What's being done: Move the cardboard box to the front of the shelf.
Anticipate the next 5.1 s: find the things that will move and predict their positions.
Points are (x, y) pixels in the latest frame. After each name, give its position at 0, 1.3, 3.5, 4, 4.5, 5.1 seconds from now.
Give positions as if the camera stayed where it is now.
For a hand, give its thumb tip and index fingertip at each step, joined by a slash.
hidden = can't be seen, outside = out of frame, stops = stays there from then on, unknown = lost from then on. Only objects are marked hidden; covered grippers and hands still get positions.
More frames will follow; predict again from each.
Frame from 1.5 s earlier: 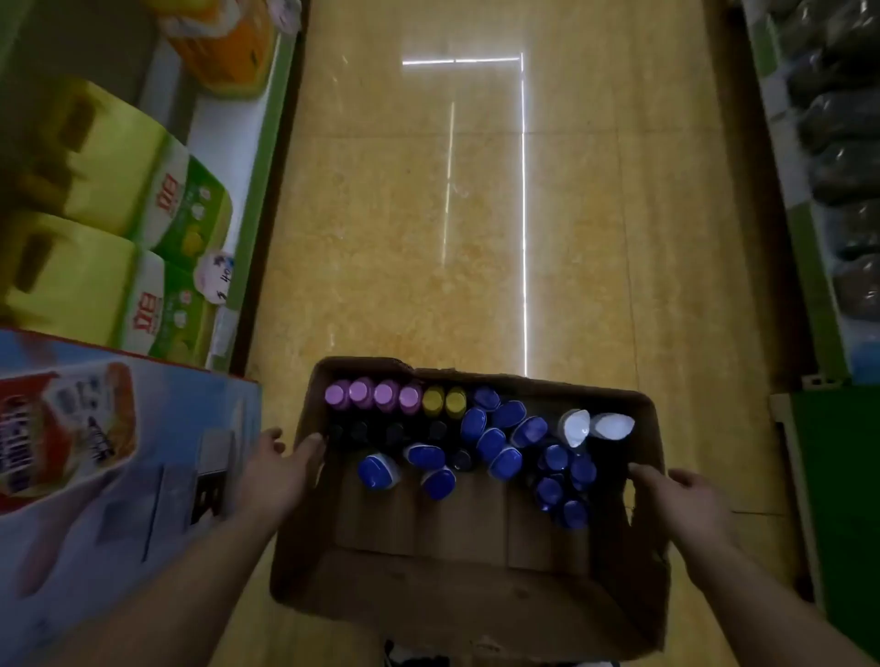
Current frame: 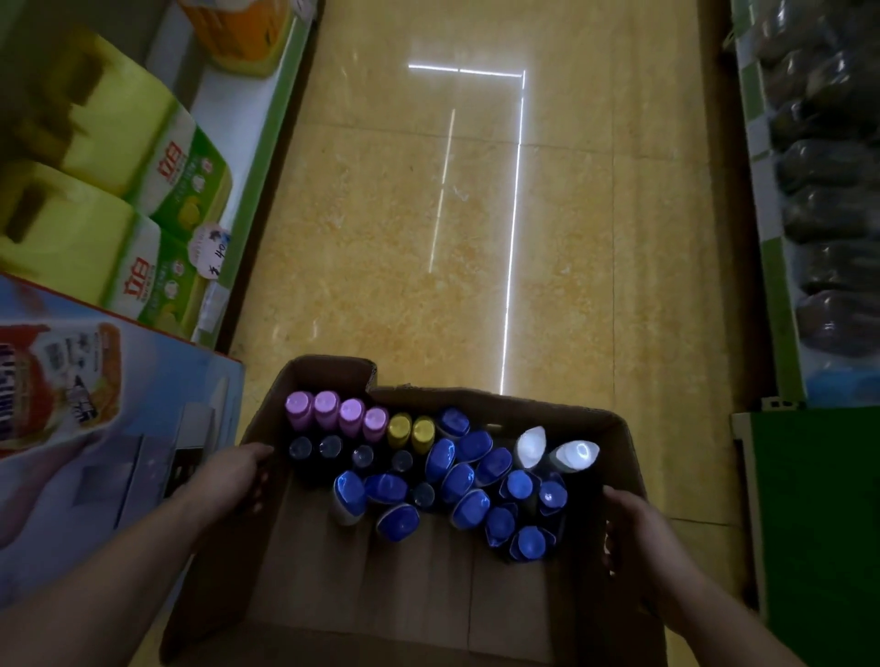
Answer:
cardboard box: (426, 529) hidden outside outside outside outside
pink shampoo bottle: (298, 410) hidden outside outside outside outside
pink shampoo bottle: (326, 410) hidden outside outside outside outside
pink shampoo bottle: (351, 417) hidden outside outside outside outside
pink shampoo bottle: (374, 424) hidden outside outside outside outside
yellow shampoo bottle: (399, 430) hidden outside outside outside outside
yellow shampoo bottle: (422, 435) hidden outside outside outside outside

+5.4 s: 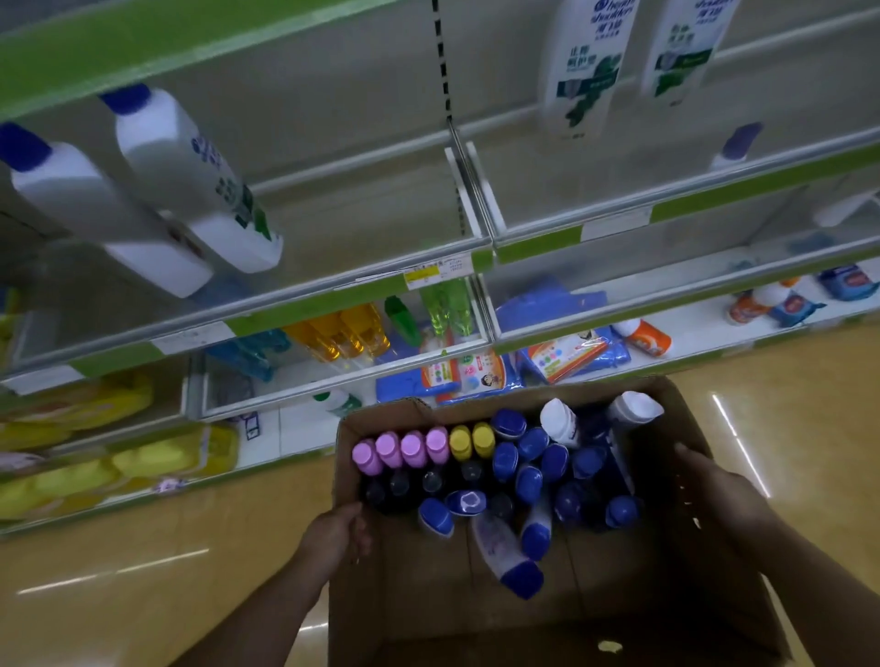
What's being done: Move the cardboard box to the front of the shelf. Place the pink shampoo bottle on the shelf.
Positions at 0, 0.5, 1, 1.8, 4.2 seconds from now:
cardboard box: (536, 536) (537, 555) (517, 594) (475, 610) (475, 610)
pink shampoo bottle: (367, 458) (364, 467) (341, 487) (306, 511) hidden
pink shampoo bottle: (390, 450) (388, 459) (365, 477) (330, 501) hidden
pink shampoo bottle: (414, 450) (412, 458) (388, 476) (346, 504) hidden
pink shampoo bottle: (437, 446) (437, 453) (410, 477) (372, 503) hidden
yellow shampoo bottle: (461, 443) (461, 450) (434, 477) (399, 495) hidden
yellow shampoo bottle: (484, 440) (485, 447) (459, 473) (419, 492) hidden
left hand: (357, 510)/(363, 537) (355, 520)/(358, 537) (321, 517)/(307, 502) (283, 535)/(273, 501) unknown
right hand: (671, 447)/(673, 483) (687, 466)/(698, 513) (659, 454)/(682, 465) (377, 513)/(414, 484) unknown

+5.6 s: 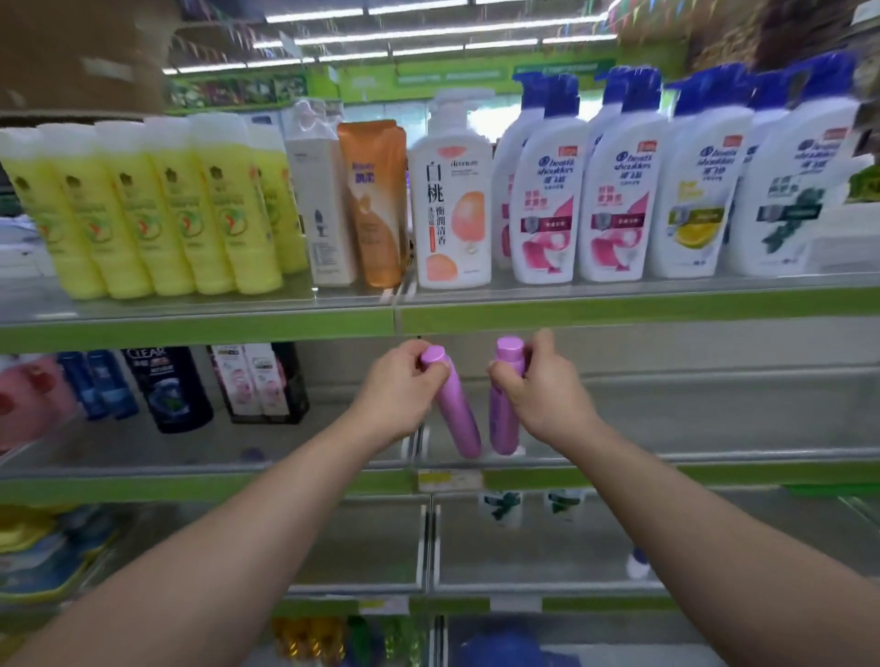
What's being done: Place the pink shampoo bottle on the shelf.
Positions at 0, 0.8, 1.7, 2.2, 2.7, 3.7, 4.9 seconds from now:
pink shampoo bottle: (452, 403) (449, 383) (446, 367) (445, 359) (444, 360) hidden hidden
pink shampoo bottle: (506, 396) (493, 382) (490, 365) (485, 357) (483, 358) hidden hidden
left hand: (444, 361)/(445, 364) (455, 361)/(458, 361) (449, 397)/(443, 363) (446, 384)/(437, 362) (444, 385)/(432, 366) outside outside
right hand: (494, 361)/(520, 358) (475, 340)/(499, 358) (487, 381)/(490, 364) (481, 370)/(483, 356) (479, 373)/(482, 364) outside outside

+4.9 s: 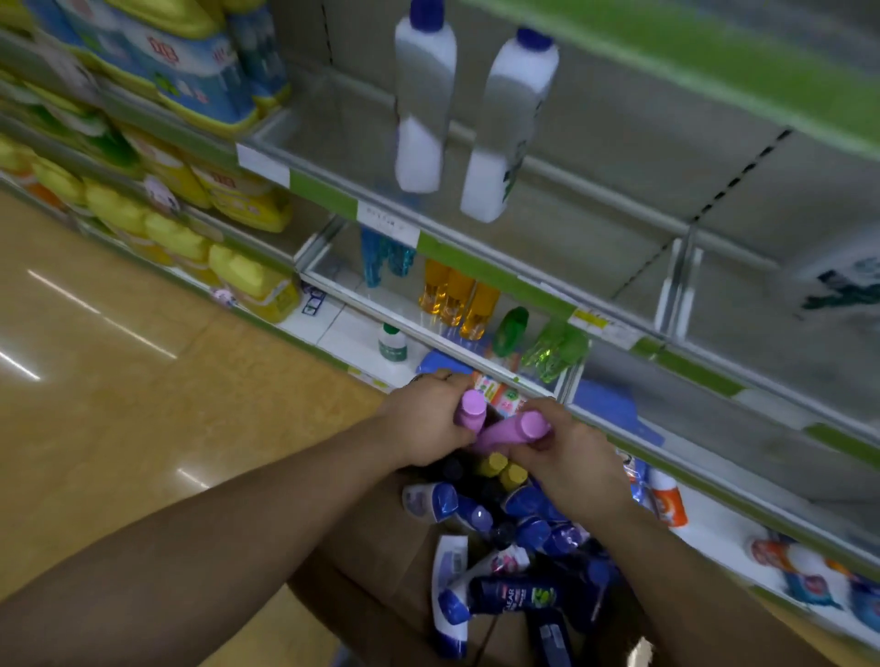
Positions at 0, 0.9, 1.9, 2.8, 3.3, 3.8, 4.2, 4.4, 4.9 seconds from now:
pink shampoo bottle: (470, 414) hidden outside outside outside outside outside outside outside
pink shampoo bottle: (512, 432) hidden outside outside stops

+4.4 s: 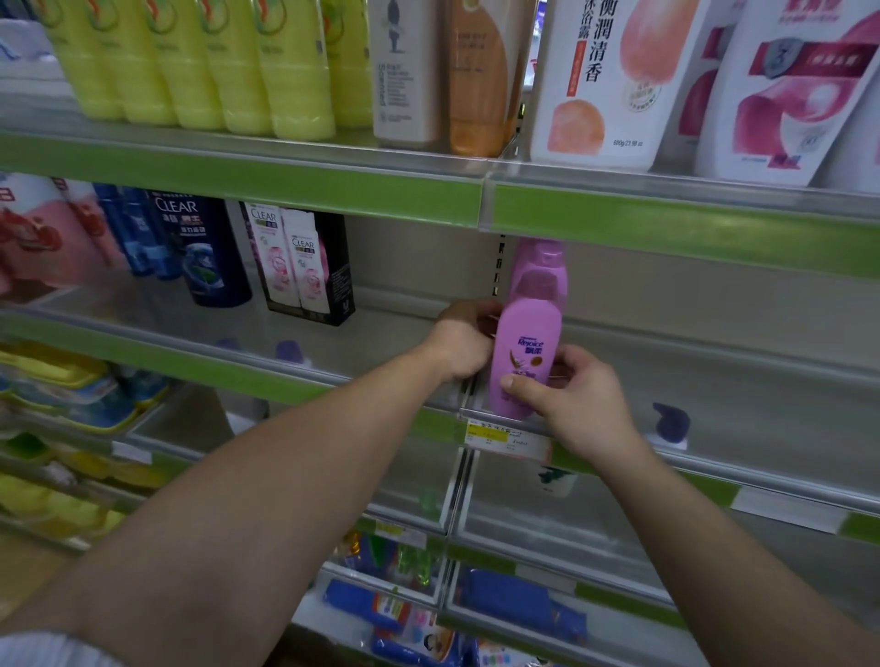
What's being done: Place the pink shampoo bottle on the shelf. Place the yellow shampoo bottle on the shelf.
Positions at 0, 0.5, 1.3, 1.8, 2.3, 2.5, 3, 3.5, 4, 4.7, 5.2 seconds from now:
yellow shampoo bottle: hidden hidden outside outside outside outside outside outside (409, 573) (701, 380) (669, 361)
yellow shampoo bottle: hidden hidden outside outside outside outside outside outside (493, 581) (763, 374) (737, 366)
left hand: (499, 347)/(510, 325) (489, 343)/(494, 320) (253, 654)/(264, 639) outside outside outside outside outside/(309, 649) (472, 543)/(413, 512) (752, 328)/(704, 340) (721, 349)/(660, 336)
right hand: (502, 382)/(522, 359) (501, 382)/(532, 354) outside/(356, 663) outside outside outside outside outside/(355, 653) (485, 529)/(497, 503) (746, 311)/(777, 325) (695, 338)/(727, 335)

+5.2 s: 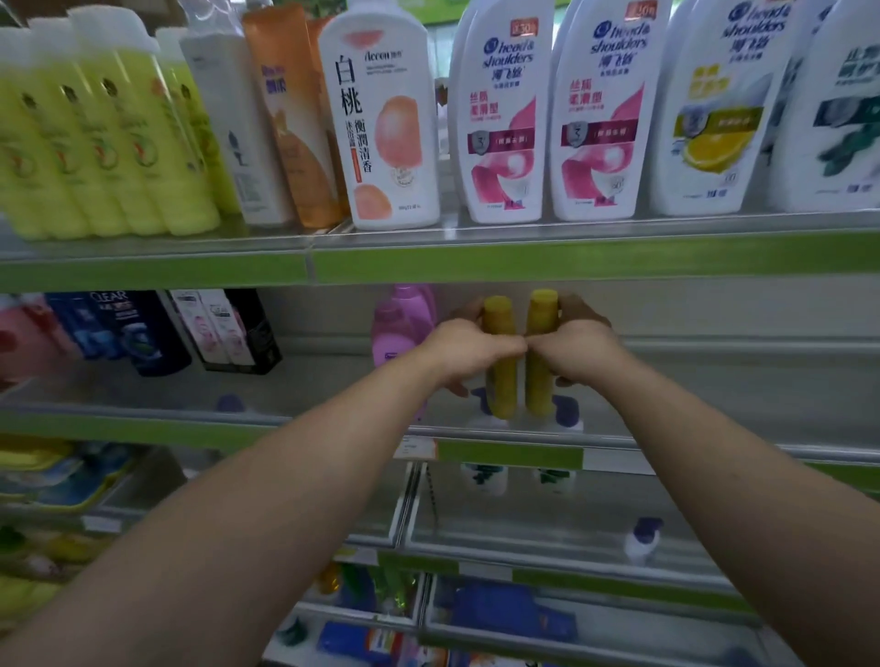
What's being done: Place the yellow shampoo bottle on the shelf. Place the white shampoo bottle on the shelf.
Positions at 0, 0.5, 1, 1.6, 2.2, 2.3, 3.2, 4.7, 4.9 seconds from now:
yellow shampoo bottle: (500, 358) (507, 356) (501, 351) (486, 357) (487, 346) (487, 342) (469, 320) hidden hidden
yellow shampoo bottle: (542, 353) (549, 351) (550, 344) (470, 305) (461, 305) (461, 305) hidden hidden hidden
left hand: (526, 343)/(496, 340) (522, 378)/(511, 362) (511, 394)/(494, 370) (491, 399)/(476, 375) (490, 386)/(476, 365) (496, 383)/(482, 360) outside outside outside
right hand: (516, 337)/(539, 330) (554, 392)/(536, 351) (546, 386)/(547, 362) (479, 317)/(481, 318) (516, 359)/(495, 342) (496, 378)/(488, 354) (468, 340)/(470, 331) outside outside

